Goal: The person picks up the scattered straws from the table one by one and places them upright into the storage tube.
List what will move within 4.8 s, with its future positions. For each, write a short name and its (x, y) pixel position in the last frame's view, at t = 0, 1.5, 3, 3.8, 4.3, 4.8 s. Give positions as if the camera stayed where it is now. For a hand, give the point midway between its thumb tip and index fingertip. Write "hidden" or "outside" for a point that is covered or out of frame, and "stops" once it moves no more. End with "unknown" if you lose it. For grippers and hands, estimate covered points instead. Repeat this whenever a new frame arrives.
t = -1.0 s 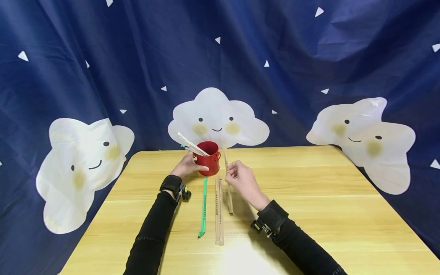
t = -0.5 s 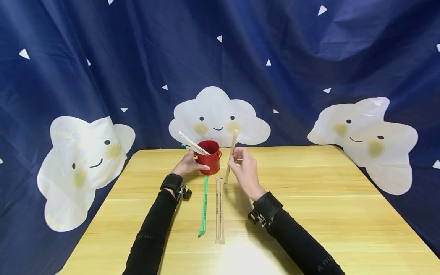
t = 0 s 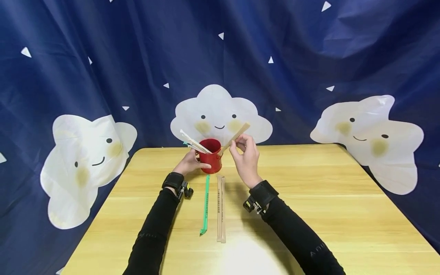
brown paper-wrapped straw: (233, 140) (206, 144) stops
right hand: (235, 141) (210, 147) (221, 207) (222, 197) stops

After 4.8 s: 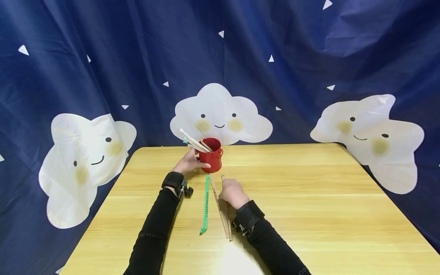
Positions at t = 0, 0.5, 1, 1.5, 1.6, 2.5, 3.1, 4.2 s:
brown paper-wrapped straw: (227, 209) (227, 208) (227, 206) (226, 178) (227, 172) (234, 143) (218, 143) (204, 139)
right hand: (222, 197) (224, 197) (226, 194) (228, 169) (229, 164) (237, 145) (219, 143) (208, 140)

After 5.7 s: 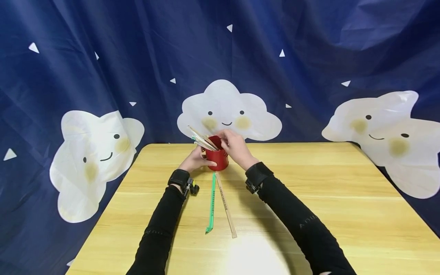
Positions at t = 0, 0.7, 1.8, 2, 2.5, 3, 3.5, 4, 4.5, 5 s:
brown paper-wrapped straw: (225, 205) (225, 205) (228, 202) (228, 203) (228, 200) (229, 203) (230, 202) (228, 200) (229, 179) (231, 158)
right hand: (220, 138) (223, 190) (229, 207) (230, 206) (226, 200) (226, 200) (226, 200) (226, 198) (231, 175) (233, 161)

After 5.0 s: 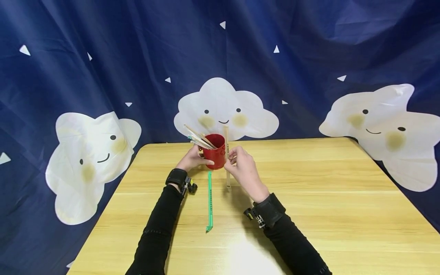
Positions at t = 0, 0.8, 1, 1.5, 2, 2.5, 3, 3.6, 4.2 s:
brown paper-wrapped straw: (227, 157) (234, 134) (231, 130) (225, 134) (218, 132) (210, 138) stops
right hand: (229, 159) (233, 136) (231, 133) (225, 135) (219, 137) (218, 138) (221, 142) (213, 175) (207, 194)

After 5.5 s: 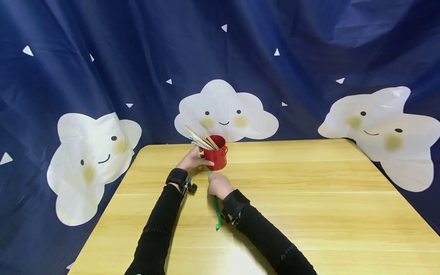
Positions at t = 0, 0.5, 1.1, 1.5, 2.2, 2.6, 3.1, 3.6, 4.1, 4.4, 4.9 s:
green wrapped straw: (215, 201) (216, 200) (232, 193) (237, 183) (238, 154) (237, 142) (230, 134) (228, 136) (225, 137) (220, 140) (216, 137)
right hand: (211, 190) (214, 190) (231, 183) (238, 175) (240, 152) (239, 142) (232, 134) (229, 136) (225, 140) (221, 141) (216, 139)

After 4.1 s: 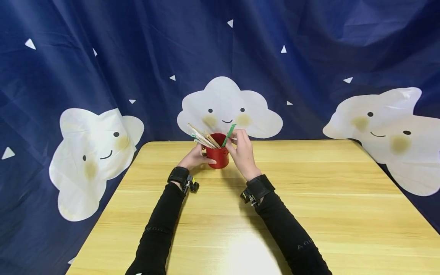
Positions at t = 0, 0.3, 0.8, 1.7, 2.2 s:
green wrapped straw: (228, 136) (223, 139) (219, 136) (199, 140) (197, 139)
right hand: (229, 138) (224, 140) (220, 138) (214, 138) (224, 149)

